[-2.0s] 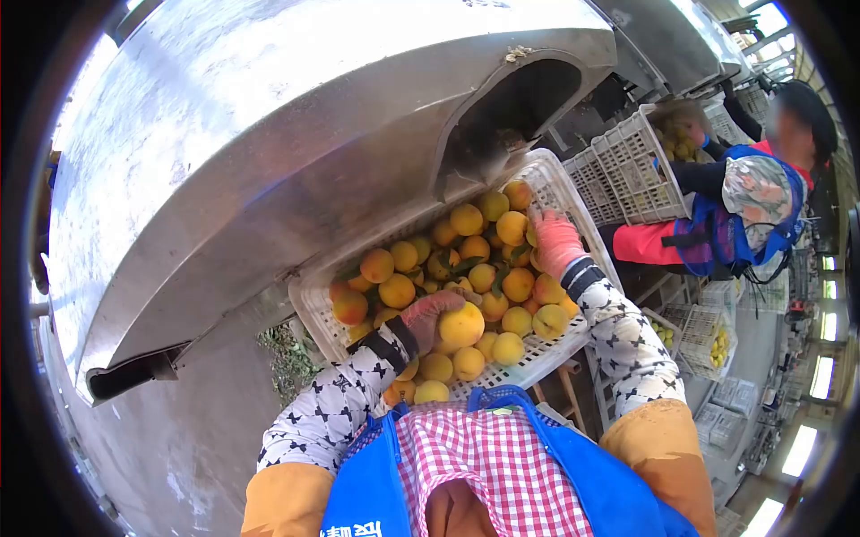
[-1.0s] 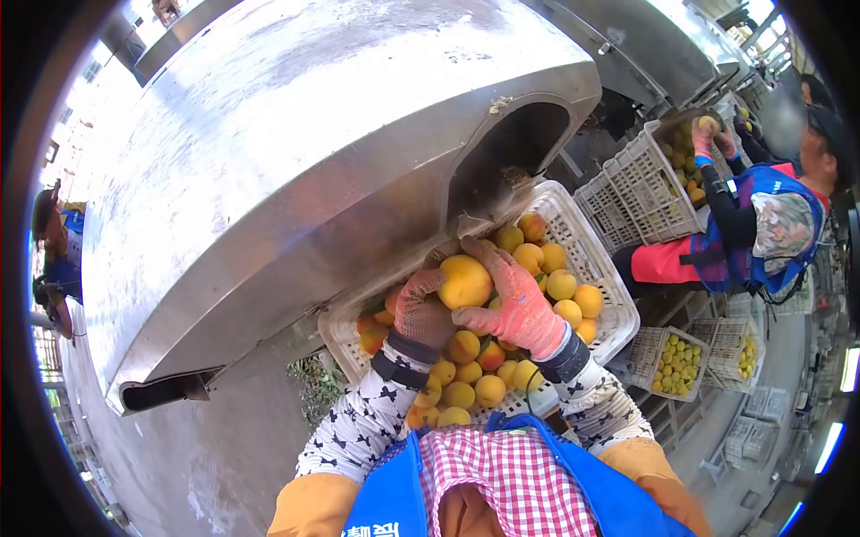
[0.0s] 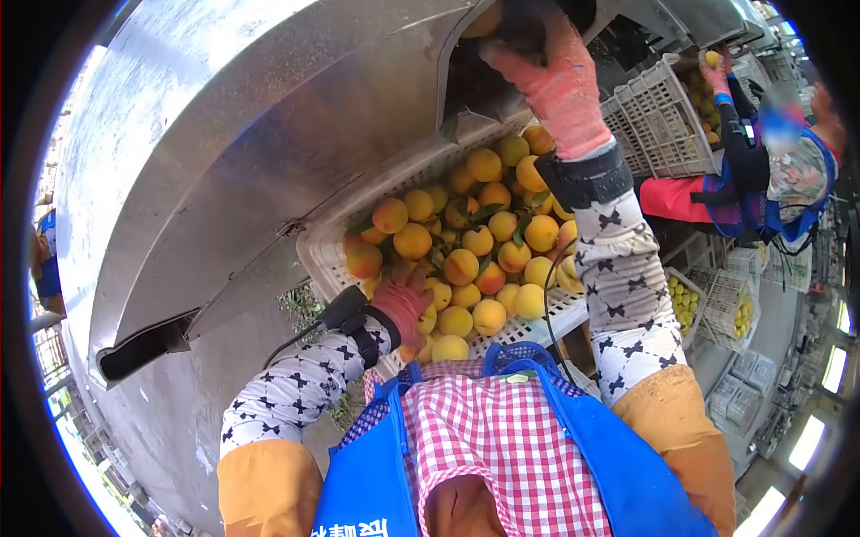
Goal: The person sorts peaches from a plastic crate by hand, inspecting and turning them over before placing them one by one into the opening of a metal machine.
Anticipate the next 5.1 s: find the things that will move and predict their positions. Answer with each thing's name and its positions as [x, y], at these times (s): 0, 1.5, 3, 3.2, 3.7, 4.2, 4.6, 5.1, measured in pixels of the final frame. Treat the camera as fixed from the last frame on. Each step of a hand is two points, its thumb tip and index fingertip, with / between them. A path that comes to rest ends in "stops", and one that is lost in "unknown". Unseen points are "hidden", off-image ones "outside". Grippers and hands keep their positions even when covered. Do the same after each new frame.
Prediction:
red-orange peach: hidden hidden [441, 193] [444, 190] [478, 179] [518, 155] [490, 85] hidden
orange-yellow peach: hidden hidden [382, 193] [376, 190] [393, 200] [412, 195] [415, 196] [452, 164]
yellow peach: hidden hidden [416, 248] [413, 247] [421, 262] [437, 259] [433, 255] [449, 231]
left hand: [421, 342]/[428, 290] [439, 334]/[428, 291] [327, 195]/[401, 181] [324, 194]/[406, 176] [314, 196]/[420, 170] [338, 183]/[441, 166] [349, 184]/[438, 182] [432, 178]/[451, 151]
right hand: [487, 61]/[516, 21] [466, 72]/[497, 23] [480, 107]/[511, 58] [477, 79]/[501, 36] [483, 215]/[493, 125] [501, 207]/[536, 104] [485, 105]/[509, 52] [490, 188]/[495, 107]

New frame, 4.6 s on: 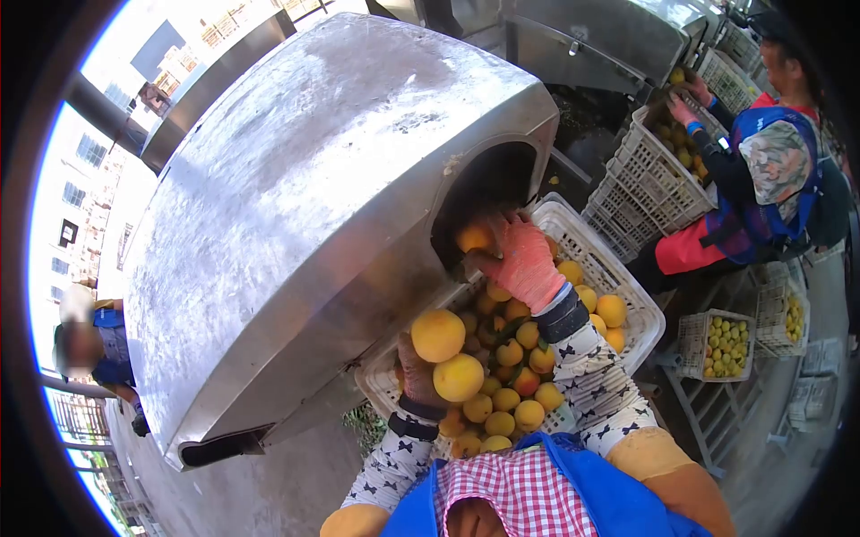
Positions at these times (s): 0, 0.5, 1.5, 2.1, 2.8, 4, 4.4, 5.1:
orange-yellow peach: [438, 336] [455, 313] [456, 204] hidden hidden hidden hidden hidden
yellow peach: [458, 377] [461, 361] [461, 354] [476, 326] [475, 236] hidden hidden hidden
golden peach: hidden hidden hidden hidden hidden [525, 302] [498, 251] hidden
yellow peach with red blush: hidden hidden hidden hidden hidden [476, 366] [472, 356] [459, 372]
sprig of green leaves: hidden hidden hidden hidden hidden [486, 313] [474, 293] [493, 367]
left hand: [387, 334]/[454, 320] [438, 331]/[456, 299] [432, 321]/[453, 312] [459, 333]/[472, 303] [464, 355]/[455, 334] [460, 336]/[481, 312] [458, 335]/[464, 295] [492, 341]/[458, 300]
right hand: [475, 254]/[481, 205] [480, 330]/[476, 263] [446, 237]/[474, 187] [486, 360]/[487, 291] [458, 248]/[486, 202] [535, 319]/[521, 270] [492, 280]/[502, 222] [475, 322]/[476, 289]

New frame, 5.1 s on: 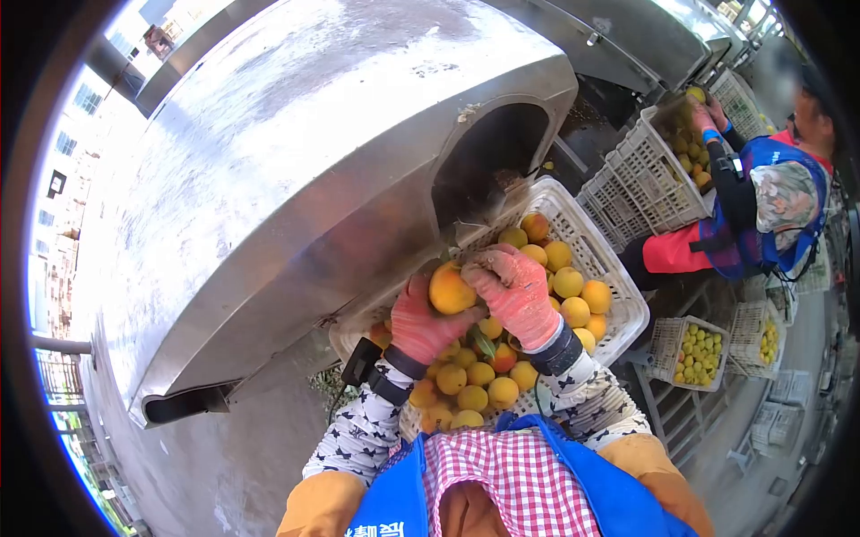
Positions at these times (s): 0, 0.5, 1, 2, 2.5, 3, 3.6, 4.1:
orange peach: [453, 287] [435, 295] [474, 191] hidden hidden hidden hidden hidden
yellow peach with red blush: [445, 337] [434, 349] [448, 323] [472, 292] [478, 188] hidden hidden hidden
sprig of green leaves: [480, 336] [473, 342] [478, 320] [419, 285] [325, 350] hidden hidden hidden
golden peach: hidden hidden hidden hidden hidden hidden [473, 318] [484, 212]
orange peach with red blush: hidden hidden hidden hidden hidden hidden [431, 367] [451, 293]
left hand: [481, 308]/[449, 262] [409, 308]/[447, 275] [426, 269]/[447, 267] [461, 279]/[456, 259] [345, 365]/[334, 342] [416, 368]/[410, 343] [428, 360]/[439, 344] [435, 285]/[454, 265]
right hand: [467, 285]/[471, 251] [489, 321]/[492, 263] [460, 204]/[477, 159] [465, 317]/[479, 239] [462, 211]/[487, 162] [485, 274]/[489, 261] [478, 340]/[474, 302] [471, 240]/[499, 182]

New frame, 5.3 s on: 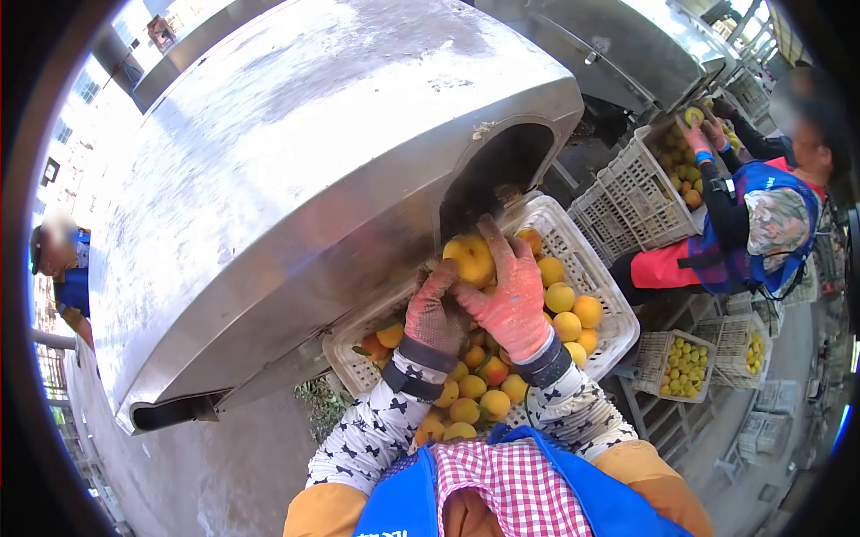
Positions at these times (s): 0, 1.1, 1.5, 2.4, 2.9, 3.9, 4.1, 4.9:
orange peach: hidden hidden hidden [534, 323] [488, 323] hidden hidden hidden
yellow peach: hidden hidden hidden hidden [432, 313] [460, 292] [478, 281] hidden
yellow peach: hidden hidden hidden hidden [452, 349] [454, 336] [454, 332] [445, 303]
left hand: [443, 273]/[452, 258] [440, 404]/[449, 376] [437, 407]/[451, 375] [448, 409]/[442, 374] [388, 310]/[439, 299] [462, 312]/[454, 270] [468, 313]/[466, 262] [418, 295]/[433, 265]
right hand: [464, 284]/[497, 217] [510, 363]/[504, 343] [521, 326]/[515, 266] [517, 223]/[531, 196] [504, 338]/[488, 288] [484, 302]/[480, 258] [479, 319]/[496, 243] [464, 308]/[480, 243]

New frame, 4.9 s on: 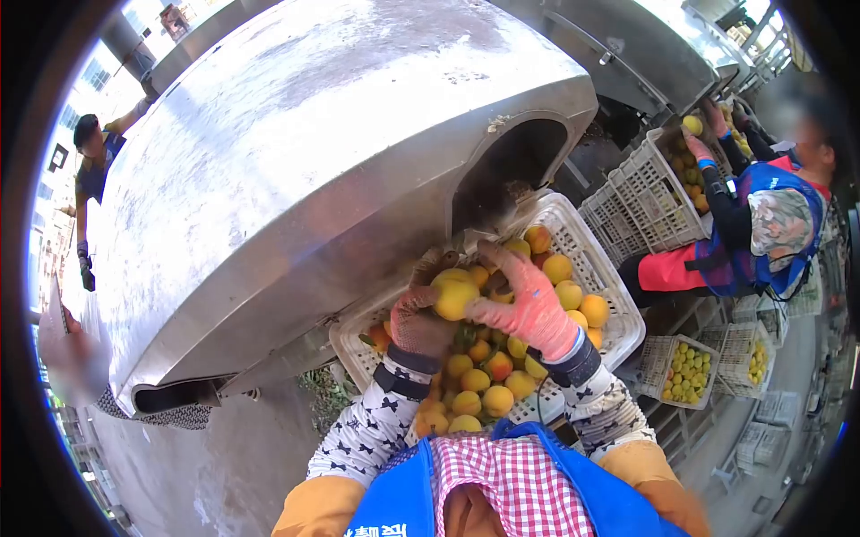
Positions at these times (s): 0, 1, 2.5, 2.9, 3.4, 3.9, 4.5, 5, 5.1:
orange peach: [575, 322] [572, 325] [480, 163] hidden hidden hidden hidden hidden hidden
golden peach: hidden [469, 427] [456, 295] [483, 290] [496, 197] hidden hidden hidden hidden
yellow peach: [567, 294] [567, 294] [567, 294] [567, 294] [565, 294] [564, 295] [511, 299] [511, 269] [514, 225]
left hand: [427, 286]/[444, 256] [490, 417]/[488, 370] [426, 283]/[443, 269] [462, 283]/[482, 263] [484, 340]/[476, 324] [475, 406]/[477, 370] [439, 287]/[478, 286] [428, 284]/[473, 270] [426, 281]/[468, 270]
right hand: [472, 300]/[491, 236] [569, 316]/[574, 288] [478, 203]/[501, 153] [483, 320]/[496, 254] [483, 214]/[506, 171] [567, 282]/[571, 263] [523, 323]/[513, 274] [505, 297]/[529, 229] [498, 260]/[527, 198]

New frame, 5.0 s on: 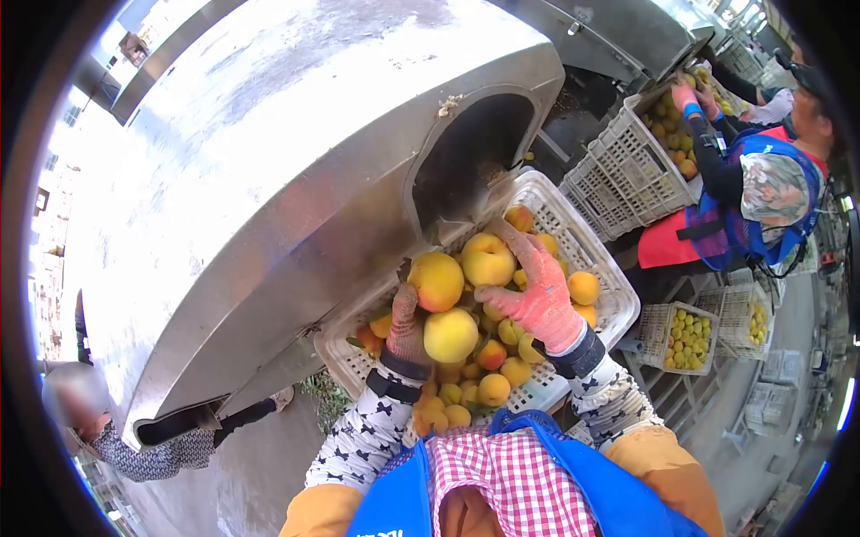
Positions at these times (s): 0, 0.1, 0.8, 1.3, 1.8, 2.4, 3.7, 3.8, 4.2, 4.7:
yellow peach: [486, 260] [485, 213] hidden hidden hidden hidden hidden hidden hidden hidden
yellow peach with red blush: [435, 281] [431, 278] [460, 269] [467, 265] hidden hidden hidden hidden hidden hidden
pale yellow peach: [450, 334] [447, 330] [448, 335] [449, 331] [435, 311] [458, 299] hidden hidden hidden hidden
orange-yellow peach: hidden hidden hidden hidden hidden hidden [528, 307] [526, 307] [491, 302] [482, 281]
greenish-yellow peach: hidden hidden hidden hidden hidden hidden hidden hidden [448, 347] [450, 329]
left hand: [399, 286]/[448, 265] [398, 283]/[444, 265] [420, 271]/[459, 255] [445, 291]/[454, 246] [405, 282]/[421, 274] [427, 298]/[449, 263] [427, 318]/[432, 299] [422, 322]/[428, 306] [459, 320]/[468, 310] [451, 302]/[467, 274]
right hand: [484, 290]/[502, 216] [473, 252]/[497, 182] [454, 308]/[462, 230] [469, 292]/[480, 222] [443, 191]/[463, 151] [460, 332]/[466, 254] [524, 303]/[535, 289] [525, 323]/[535, 301] [499, 331]/[500, 268] [495, 305]/[502, 235]

